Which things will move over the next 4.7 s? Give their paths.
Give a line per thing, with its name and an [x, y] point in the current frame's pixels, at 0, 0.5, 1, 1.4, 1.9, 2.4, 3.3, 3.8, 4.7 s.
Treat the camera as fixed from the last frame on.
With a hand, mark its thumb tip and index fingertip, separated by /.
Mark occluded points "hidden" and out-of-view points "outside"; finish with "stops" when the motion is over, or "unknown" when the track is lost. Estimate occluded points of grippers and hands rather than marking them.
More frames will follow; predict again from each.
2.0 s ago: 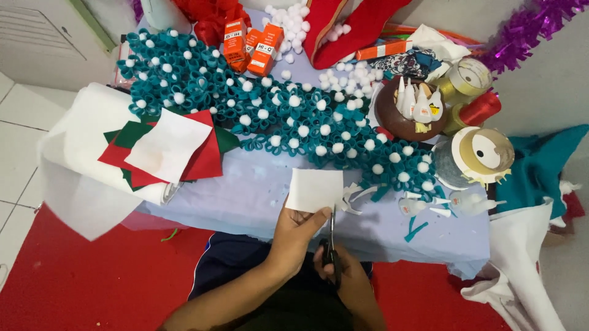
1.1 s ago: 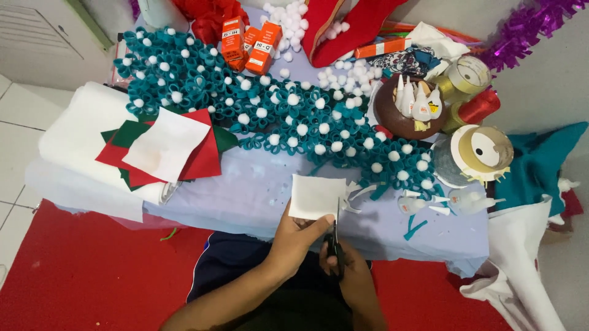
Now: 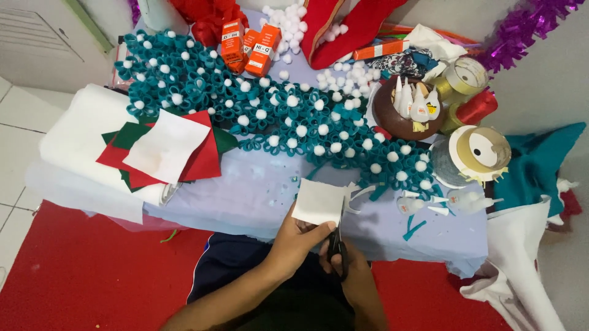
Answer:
black-handled scissors: [338, 234] [342, 231] [344, 228] [375, 224] [359, 221] [335, 251] [336, 245] stops
small white felt piece: [320, 203] [320, 209] [320, 201] [332, 219] [324, 207] [316, 198] [317, 195] [316, 195] [319, 201]
left hand: [332, 224]/[325, 196] [332, 230]/[325, 200] [329, 222]/[329, 196] [340, 240]/[338, 214] [327, 222]/[331, 203] [322, 212]/[322, 193] [323, 207]/[324, 190] [323, 208]/[323, 190] [324, 215]/[322, 194]
right hand: [339, 253]/[321, 256] [341, 249]/[329, 257] [346, 240]/[325, 246] [349, 230]/[352, 216] [353, 235]/[338, 227] [335, 271]/[316, 267] [332, 265]/[318, 263] stops

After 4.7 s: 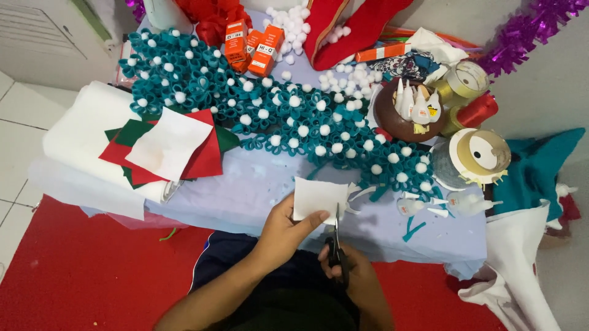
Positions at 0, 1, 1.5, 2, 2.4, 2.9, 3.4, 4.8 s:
black-handled scissors: [336, 240] [339, 237] [340, 235] [342, 234] [343, 232] [339, 245] [361, 219] [332, 247]
small white felt piece: [320, 200] [322, 208] [322, 207] [324, 212] [323, 206] [319, 202] [314, 202] [318, 192]
left hand: [325, 214]/[324, 193] [328, 221]/[329, 201] [329, 220]/[327, 200] [332, 225]/[333, 204] [329, 220]/[328, 200] [328, 216]/[325, 193] [323, 216]/[320, 190] [326, 206]/[318, 183]
right hand: [332, 264]/[320, 259] [335, 259]/[322, 256] [334, 254]/[324, 258] [341, 255]/[326, 256] [339, 248]/[329, 254] [343, 262]/[322, 261] [384, 228]/[344, 237] [327, 263]/[318, 265]

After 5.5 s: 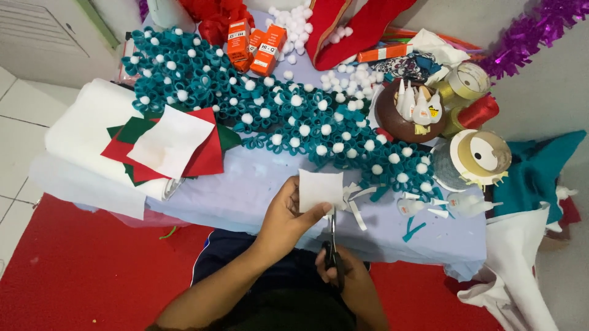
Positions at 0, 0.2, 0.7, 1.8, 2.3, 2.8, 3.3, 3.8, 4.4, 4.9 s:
black-handled scissors: [332, 246] [334, 244] [336, 239] [337, 239] [340, 236] [339, 235] [341, 236] [347, 230] [350, 235] [352, 239]
small white felt piece: [321, 190] [323, 194] [324, 195] [327, 203] [326, 209] [325, 209] [325, 214] [320, 195] [332, 188] [335, 210]
left hand: [328, 206]/[319, 182] [329, 209]/[321, 184] [331, 210]/[322, 184] [334, 218]/[327, 191] [334, 223]/[329, 195] [333, 222]/[328, 194] [333, 228]/[330, 198] [326, 208]/[326, 190] [328, 202]/[322, 188] [326, 220]/[324, 203]
right hand: [327, 261]/[318, 265] [329, 262]/[318, 263] [326, 256]/[322, 262] [333, 258]/[320, 259] [333, 252]/[324, 252] [330, 249]/[325, 255] [338, 252]/[325, 255] [349, 247]/[320, 238] [353, 243]/[322, 241] [375, 252]/[322, 256]

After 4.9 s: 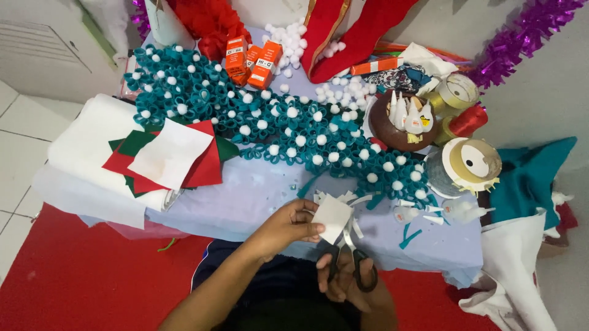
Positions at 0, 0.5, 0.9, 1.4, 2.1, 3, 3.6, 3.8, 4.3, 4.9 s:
black-handled scissors: [348, 246] [353, 228] [327, 262] [331, 261] [330, 256] [333, 251] [335, 251] [336, 250] stops
small white felt piece: [331, 218] [315, 202] [317, 195] [319, 201] [320, 203] [320, 200] [325, 204] [326, 207] [321, 203] [327, 214]
left hand: [323, 228]/[321, 211] [309, 213]/[300, 208] [309, 214]/[316, 207] [307, 221]/[315, 213] [312, 225]/[317, 207] [314, 222]/[318, 203] [316, 225]/[323, 207] [317, 229]/[324, 210] [314, 225]/[319, 207] [319, 236]/[324, 216]
right hand: [371, 258]/[320, 264] [376, 233]/[341, 240] [320, 286]/[311, 271] [325, 281]/[313, 263] [330, 276]/[310, 263] [330, 270]/[319, 271] [330, 272]/[318, 268] [331, 267]/[320, 269] [327, 266]/[320, 270] [333, 264]/[322, 266]

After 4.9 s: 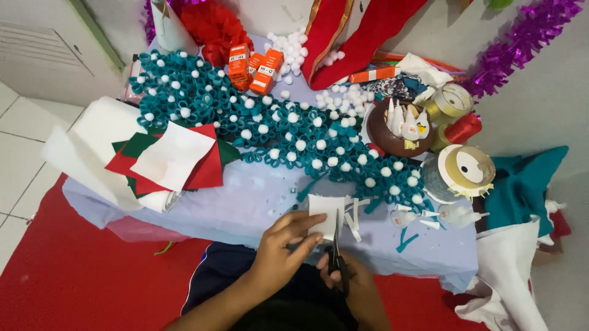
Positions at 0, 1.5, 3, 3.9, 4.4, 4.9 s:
black-handled scissors: [335, 248] [330, 249] [333, 263] stops
small white felt piece: [326, 216] [321, 199] [325, 209] [329, 207] stops
left hand: [317, 238]/[323, 218] [316, 217]/[323, 203] [320, 233]/[325, 209] [324, 233]/[329, 207] stops
right hand: [331, 266]/[320, 269] [330, 265]/[311, 255] [333, 281]/[316, 280] [336, 281]/[321, 280] [335, 280]/[323, 282] [335, 290]/[319, 278]

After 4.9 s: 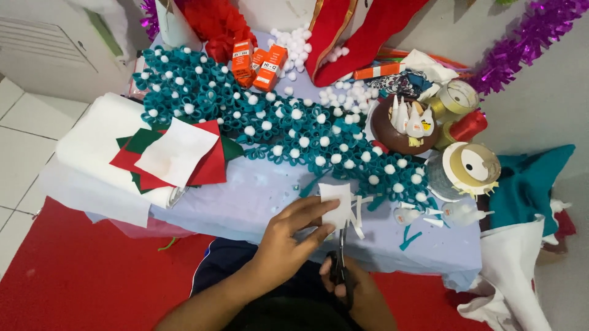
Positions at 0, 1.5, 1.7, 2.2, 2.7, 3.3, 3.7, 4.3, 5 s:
black-handled scissors: [341, 257] [340, 260] [341, 258] [340, 255] [343, 252] [344, 251] [347, 250] [345, 253] [346, 246]
small white felt piece: [335, 205] [336, 211] [337, 214] [337, 213] [338, 221] [337, 220] [339, 226] [336, 228] [340, 222]
left hand: [329, 229]/[336, 203] [329, 234]/[336, 205] [330, 239]/[337, 208] [330, 236]/[337, 205] [333, 244]/[341, 212] [333, 244]/[339, 211] [334, 247]/[343, 215] [331, 248]/[344, 218] [336, 243]/[346, 215]
right hand: [339, 286]/[323, 275] [338, 267]/[328, 277] [342, 276]/[329, 279] [338, 273]/[327, 277] [348, 279]/[329, 272] [335, 269]/[331, 272] [344, 269]/[332, 267] [344, 273]/[332, 267] [343, 263]/[334, 264]

